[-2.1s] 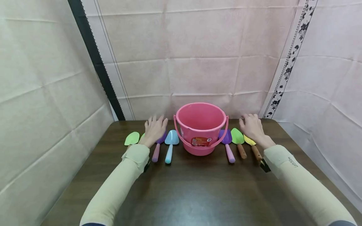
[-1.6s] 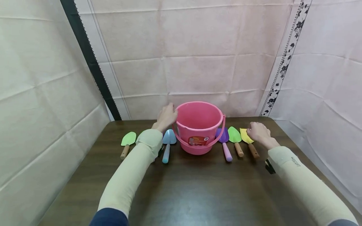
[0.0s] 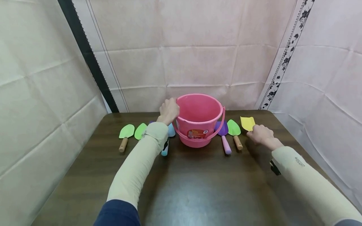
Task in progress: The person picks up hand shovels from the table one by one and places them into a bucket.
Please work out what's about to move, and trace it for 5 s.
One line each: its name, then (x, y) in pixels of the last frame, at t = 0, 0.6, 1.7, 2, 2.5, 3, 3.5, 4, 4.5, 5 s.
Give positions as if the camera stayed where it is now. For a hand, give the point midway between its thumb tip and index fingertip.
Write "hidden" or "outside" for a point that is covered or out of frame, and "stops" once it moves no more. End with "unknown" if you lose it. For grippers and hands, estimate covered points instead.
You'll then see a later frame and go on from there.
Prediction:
yellow shovel with wooden handle: (249, 127) (247, 119) (245, 112) (244, 109) (242, 106) (241, 103) (240, 99) (237, 95) (235, 92) (227, 91)
right hand: (251, 136) (250, 128) (247, 119) (247, 117) (245, 115) (245, 112) (243, 108) (241, 104) (238, 101) (230, 99)

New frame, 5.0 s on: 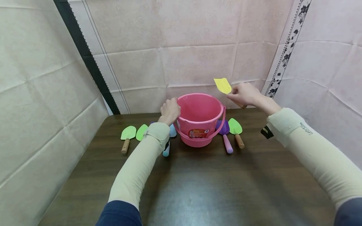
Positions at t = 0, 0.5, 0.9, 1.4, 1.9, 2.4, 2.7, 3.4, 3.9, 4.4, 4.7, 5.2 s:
yellow shovel with wooden handle: (226, 90) (217, 92) (212, 95) (207, 101) (202, 105) (200, 110) (198, 112) (197, 116) (197, 118) (198, 119) stops
right hand: (230, 97) (222, 100) (218, 103) (212, 107) (209, 110) (206, 113) (203, 114) (201, 116) (201, 117) (201, 119) stops

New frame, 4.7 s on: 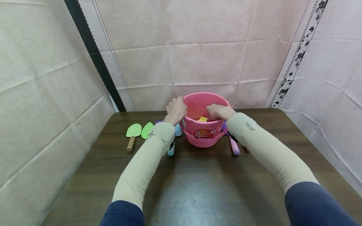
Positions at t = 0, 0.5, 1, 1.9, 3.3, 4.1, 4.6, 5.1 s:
green shovel with wooden handle: (246, 150) (246, 150) (246, 150) (246, 150) (247, 131) (249, 121) (249, 113) (245, 107)
right hand: (208, 120) (209, 121) (210, 120) (217, 99) (245, 140) (249, 128) (248, 119) (245, 112)

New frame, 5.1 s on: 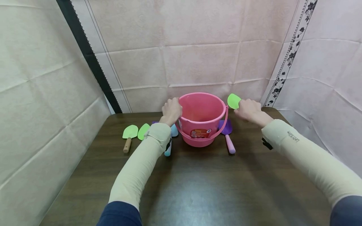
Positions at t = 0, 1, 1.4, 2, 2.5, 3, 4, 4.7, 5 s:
green shovel with wooden handle: (235, 104) (227, 96) (221, 94) (210, 101) (207, 101) (205, 109) (196, 115) (195, 117) (195, 119)
right hand: (239, 111) (228, 102) (224, 100) (213, 105) (209, 106) (208, 112) (198, 116) (197, 118) (198, 120)

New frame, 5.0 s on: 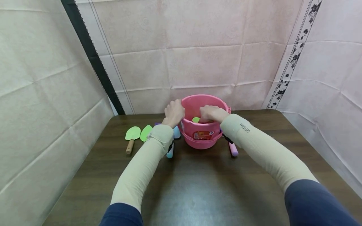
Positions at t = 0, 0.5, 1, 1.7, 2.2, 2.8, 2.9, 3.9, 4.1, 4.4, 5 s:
purple shovel with pink handle: (231, 144) (231, 144) (231, 144) (231, 144) (231, 144) (231, 144) (231, 144) (230, 133) (232, 130) (236, 125) (238, 114)
right hand: (200, 122) (200, 123) (199, 123) (199, 123) (206, 108) (233, 111) (233, 117) (231, 141) (232, 137) (236, 130) (240, 119)

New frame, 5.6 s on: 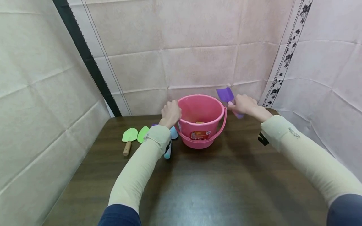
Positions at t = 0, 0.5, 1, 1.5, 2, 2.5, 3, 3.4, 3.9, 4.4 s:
purple shovel with pink handle: (229, 102) (218, 99) (212, 99) (208, 103) (202, 110) (198, 115) (198, 118) (198, 119) stops
right hand: (231, 108) (225, 104) (219, 103) (216, 108) (212, 112) (206, 114) stops

